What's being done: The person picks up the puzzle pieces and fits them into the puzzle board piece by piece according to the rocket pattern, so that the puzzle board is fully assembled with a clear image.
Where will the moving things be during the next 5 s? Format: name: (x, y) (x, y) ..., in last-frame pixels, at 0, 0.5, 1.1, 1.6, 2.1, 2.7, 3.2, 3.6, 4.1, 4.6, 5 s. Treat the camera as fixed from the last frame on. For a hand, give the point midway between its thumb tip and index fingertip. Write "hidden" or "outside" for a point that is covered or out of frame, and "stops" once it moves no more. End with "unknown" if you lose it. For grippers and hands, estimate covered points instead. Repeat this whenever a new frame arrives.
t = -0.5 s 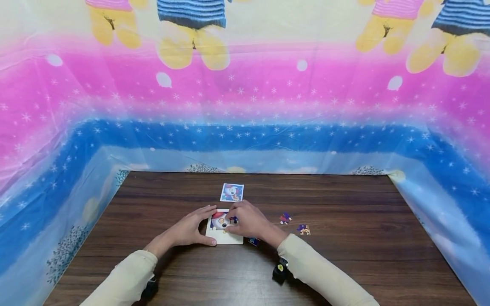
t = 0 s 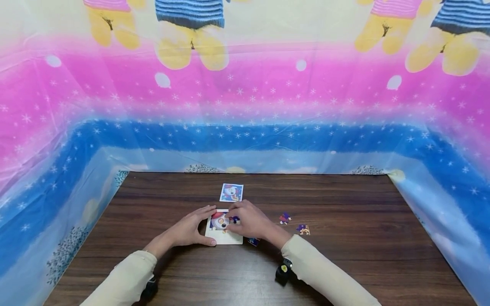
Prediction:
purple and red puzzle piece: (285, 219) (285, 219) (285, 219) (285, 218) (285, 219) (284, 216) (282, 216) (268, 214) (249, 215) (237, 220) (235, 222)
right hand: (223, 219) (244, 212) (276, 208) (281, 210) (279, 213) (280, 213) (279, 213) (265, 212) (246, 214) (236, 218) (233, 221)

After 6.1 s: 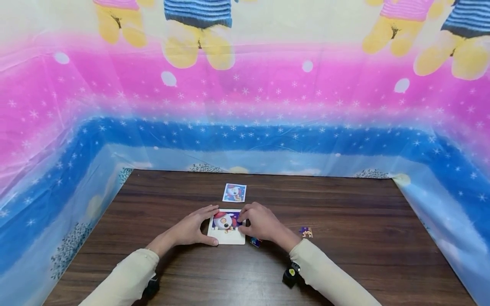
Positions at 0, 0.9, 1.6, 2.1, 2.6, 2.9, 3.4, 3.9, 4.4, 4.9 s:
yellow and purple puzzle piece: (306, 232) (306, 232) (306, 232) (306, 232) (305, 232) (303, 232) (302, 232) (288, 225) (263, 226) (243, 230)
right hand: (234, 222) (245, 217) (283, 215) (298, 222) (299, 227) (298, 229) (296, 229) (283, 223) (260, 224) (241, 227)

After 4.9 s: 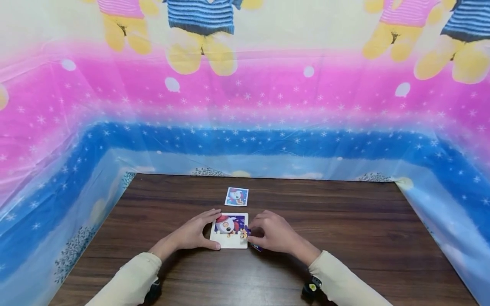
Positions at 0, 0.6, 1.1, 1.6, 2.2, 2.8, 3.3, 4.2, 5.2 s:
light blue and red puzzle piece: (257, 247) (257, 247) (257, 247) (257, 247) (257, 247) (259, 242) (259, 242) (252, 231) (220, 232)
right hand: (243, 231) (237, 234) (235, 233) (234, 233) (251, 232) (254, 237) (255, 238) (248, 228) (219, 229)

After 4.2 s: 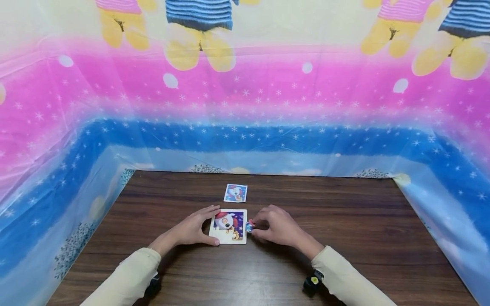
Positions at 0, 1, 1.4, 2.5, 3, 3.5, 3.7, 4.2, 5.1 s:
light blue and red puzzle piece: (250, 227) (219, 229) (218, 231) (217, 234) stops
right hand: (247, 224) (218, 225) (217, 224) (214, 228) (217, 227) (243, 215) (255, 216) (271, 225) (271, 230)

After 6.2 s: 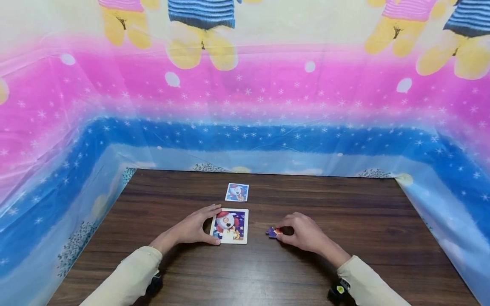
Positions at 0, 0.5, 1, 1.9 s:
purple and orange puzzle piece: (274, 232) (255, 228) (235, 231) (227, 233)
right hand: (270, 228) (251, 226) (233, 228) (226, 230)

